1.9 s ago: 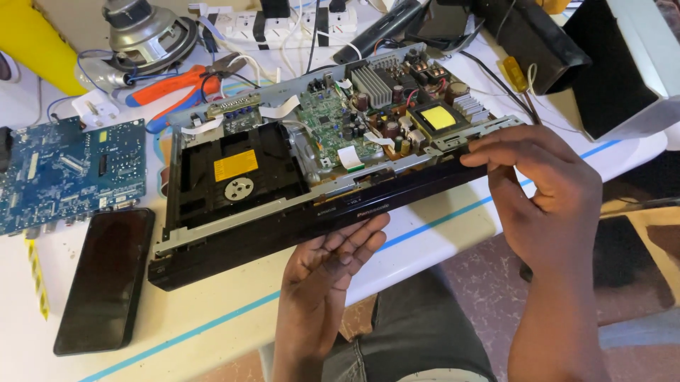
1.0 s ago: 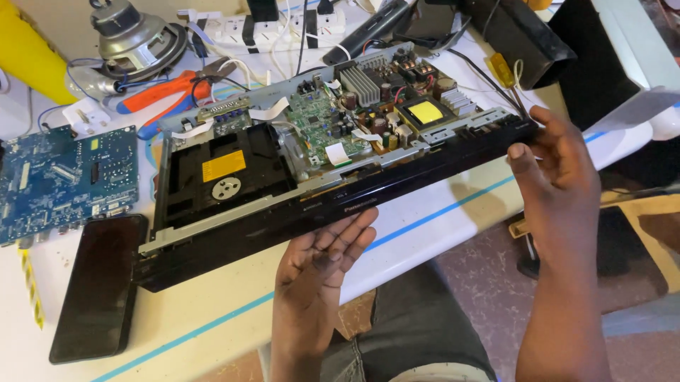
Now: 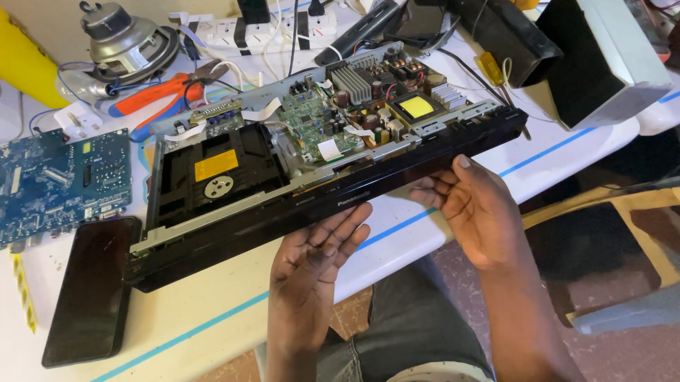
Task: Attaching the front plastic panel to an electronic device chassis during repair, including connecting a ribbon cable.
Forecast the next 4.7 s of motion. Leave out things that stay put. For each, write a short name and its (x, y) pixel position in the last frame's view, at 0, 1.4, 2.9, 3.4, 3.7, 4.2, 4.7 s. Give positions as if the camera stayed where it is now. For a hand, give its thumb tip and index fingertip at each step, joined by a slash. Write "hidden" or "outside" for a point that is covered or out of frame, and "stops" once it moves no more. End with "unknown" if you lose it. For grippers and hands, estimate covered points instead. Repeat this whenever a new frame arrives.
left hand: (326, 240)/(343, 210) (158, 279)/(163, 244) (148, 313)/(131, 271) (166, 311)/(136, 273) (159, 315)/(133, 274) (158, 318)/(131, 275) (139, 321)/(130, 276)
right hand: (458, 161)/(431, 152) (449, 179)/(445, 185) (463, 190)/(452, 175) (477, 198)/(454, 176) (476, 199)/(459, 177) (467, 192)/(452, 177) (468, 187)/(452, 173)

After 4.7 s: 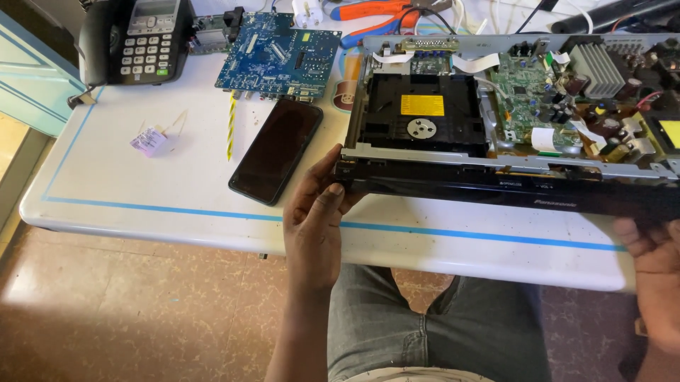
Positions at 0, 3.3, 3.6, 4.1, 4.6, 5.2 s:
open Panasonic DVD player with black front panel: (527, 126) (563, 133) (551, 130) (514, 121) (517, 128) (513, 127)
left hand: (335, 187)/(338, 149) (364, 209)/(368, 179) (354, 202)/(353, 158) (366, 193)/(341, 147) (370, 201)/(344, 152) (372, 183)/(338, 150)
right hand: outside/(679, 220) outside outside (668, 253)/(624, 245) outside outside

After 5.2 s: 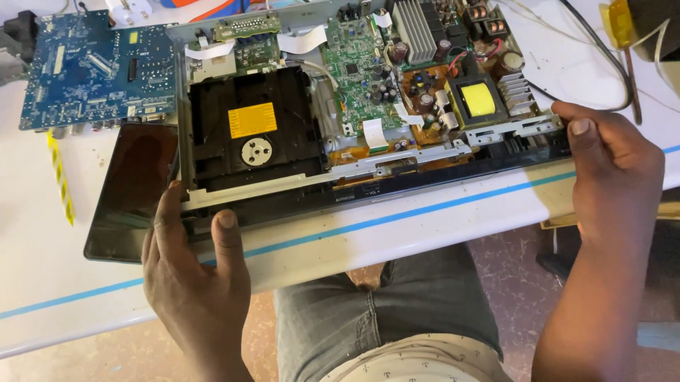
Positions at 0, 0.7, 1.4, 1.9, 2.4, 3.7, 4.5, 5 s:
left hand: (222, 215)/(175, 186) (319, 250)/(325, 235) (334, 232)/(332, 194) (328, 230)/(325, 196) (338, 237)/(350, 193) (347, 229)/(351, 195) (347, 226)/(352, 193) (345, 222)/(349, 191)

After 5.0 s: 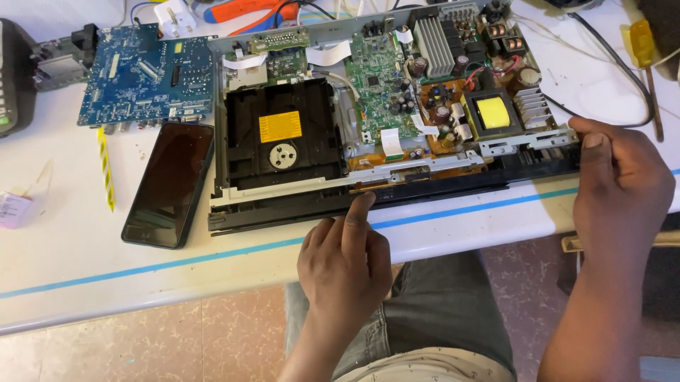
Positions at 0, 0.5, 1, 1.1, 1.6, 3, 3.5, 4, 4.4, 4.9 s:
open Panasonic DVD player with black front panel: (376, 120) (376, 118) (374, 119) (372, 120) (375, 115) (382, 105) (381, 106) (379, 107) (380, 105) (384, 120)
left hand: (363, 228)/(368, 199) (362, 225)/(370, 197) (348, 232)/(362, 209) (299, 238)/(314, 224) (225, 233)/(196, 202) (220, 219)/(170, 188) (215, 219)/(171, 188) (216, 221)/(168, 187) (215, 221)/(173, 190) (218, 232)/(201, 224)
right hand: (598, 135)/(579, 123) (601, 135)/(578, 121) (588, 148)/(588, 117) (579, 176)/(598, 125) (565, 172)/(580, 135) (590, 153)/(651, 144) (581, 161)/(650, 141) (578, 160)/(639, 150) (583, 158)/(641, 147) (577, 165)/(607, 138)

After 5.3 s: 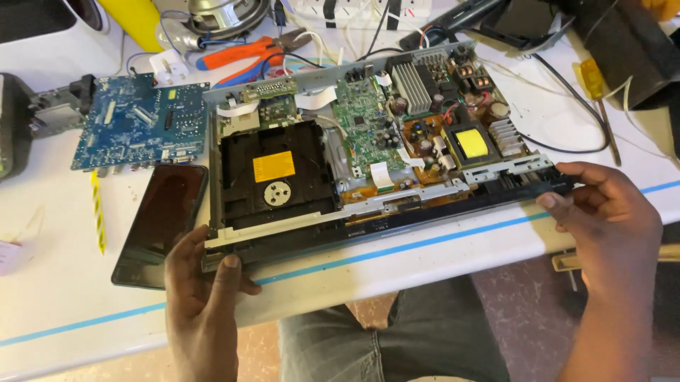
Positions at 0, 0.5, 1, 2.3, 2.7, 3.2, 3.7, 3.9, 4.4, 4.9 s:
open Panasonic DVD player with black front panel: (364, 159) (364, 159) (364, 158) (364, 155) (361, 147) (366, 141) (366, 152) (366, 152) (359, 155) (355, 158)
left hand: (229, 258)/(205, 231) (234, 262)/(207, 227) (236, 262)/(206, 226) (215, 266)/(202, 226) (186, 266)/(175, 222) (336, 234)/(345, 244) (359, 221)/(374, 224) (362, 222)/(375, 221) (358, 220)/(378, 222) (359, 221)/(386, 208)
right hand: (541, 195)/(561, 171) (540, 198)/(560, 169) (523, 211)/(560, 159) (538, 206)/(560, 163) (593, 173)/(603, 133) (611, 155)/(616, 126) (601, 170)/(632, 138) (562, 191)/(595, 167) (415, 204)/(412, 177) (415, 207)/(406, 180)

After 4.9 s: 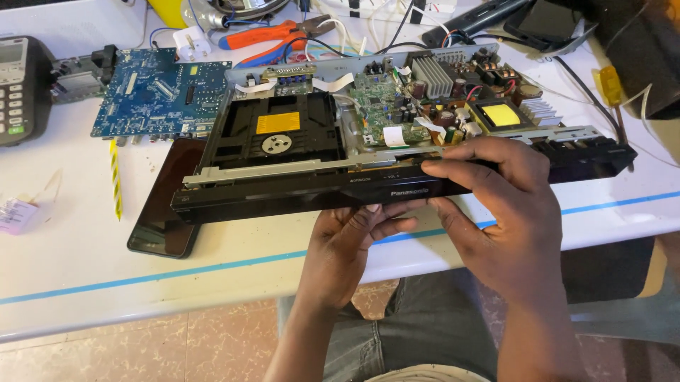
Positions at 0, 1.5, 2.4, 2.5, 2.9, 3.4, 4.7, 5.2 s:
left hand: (378, 203)/(405, 193) (378, 202)/(395, 180) (377, 200)/(400, 192) (377, 201)/(398, 198) (377, 202)/(394, 183) (380, 205)/(402, 200) (383, 208)/(402, 203) (385, 209)/(403, 192)
right hand: (435, 192)/(430, 164) (496, 135)/(404, 179) (438, 153)/(386, 176) (433, 149)/(384, 173) (422, 147)/(385, 174) (490, 152)/(452, 150) (408, 206)/(404, 165) (410, 197)/(399, 176)

